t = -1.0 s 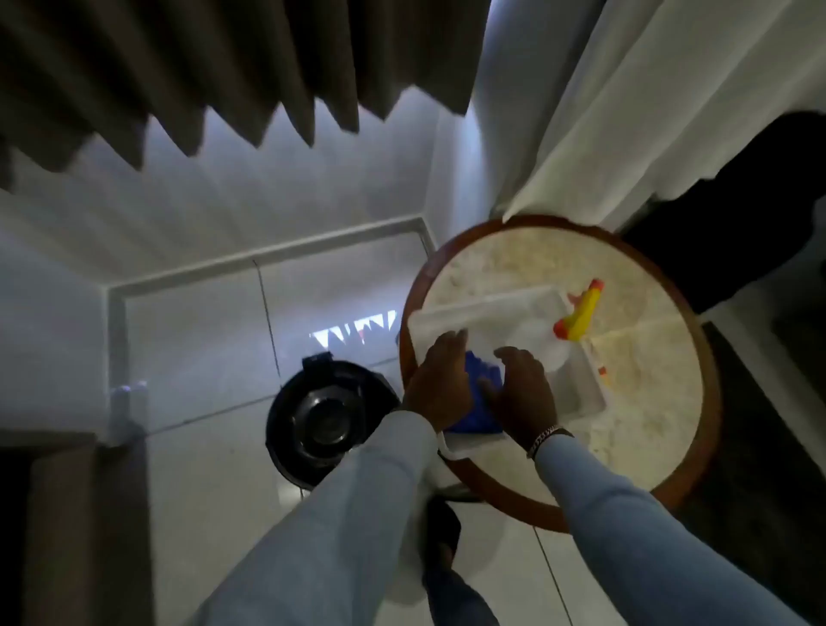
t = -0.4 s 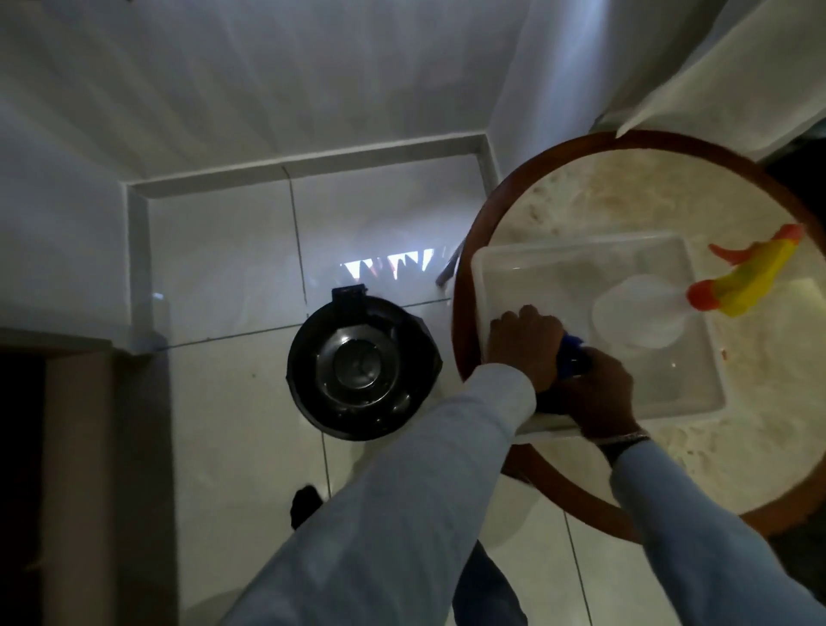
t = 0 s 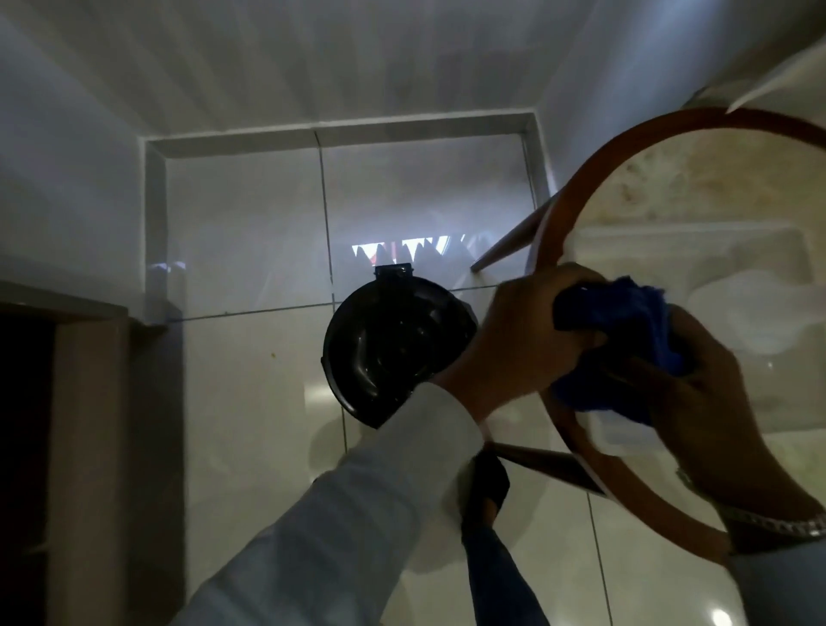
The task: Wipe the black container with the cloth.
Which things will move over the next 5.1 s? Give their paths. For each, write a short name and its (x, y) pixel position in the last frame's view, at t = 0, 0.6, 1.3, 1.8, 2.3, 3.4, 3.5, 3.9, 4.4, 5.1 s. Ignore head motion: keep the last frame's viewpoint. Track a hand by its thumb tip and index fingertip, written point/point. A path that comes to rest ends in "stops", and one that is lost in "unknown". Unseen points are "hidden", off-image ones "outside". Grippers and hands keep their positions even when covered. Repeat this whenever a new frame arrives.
blue cloth: (617, 346) (426, 313) (420, 348) (428, 351) (428, 345) (394, 378) (394, 378) (392, 381) (363, 347) (399, 361)
left hand: (602, 331)/(599, 282) (383, 392)/(374, 303) (384, 391)/(383, 307) (385, 391)/(385, 307) (384, 393)/(383, 307) (386, 393)/(383, 312) (408, 407)/(402, 327) (415, 406)/(412, 367) (400, 366)/(374, 328) (417, 371)/(391, 331)
right hand: (606, 356)/(614, 314) (434, 328)/(439, 307) (413, 364)/(428, 332) (424, 362)/(441, 335) (425, 352)/(443, 328) (431, 335)/(434, 308) (431, 327)/(432, 302) (432, 329)/(432, 307) (431, 331)/(433, 306) (453, 319)/(452, 303)

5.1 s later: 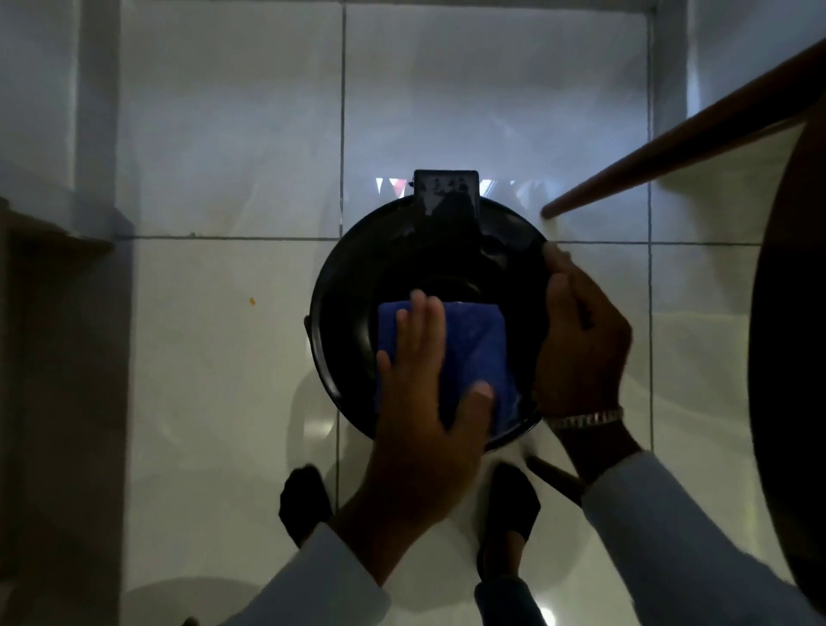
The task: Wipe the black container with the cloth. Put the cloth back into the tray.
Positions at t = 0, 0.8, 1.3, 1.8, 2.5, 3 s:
blue cloth: (449, 361) (567, 341) (583, 358) (562, 370) (395, 467) hidden
left hand: (479, 379)/(434, 290) (453, 324)/(451, 248) (451, 316)/(450, 244) (446, 315)/(451, 247) (489, 349)/(487, 378) unknown
right hand: (553, 282)/(551, 251) (554, 335)/(593, 310) (595, 336)/(583, 310) (581, 344)/(582, 313) (445, 406)/(482, 374) unknown

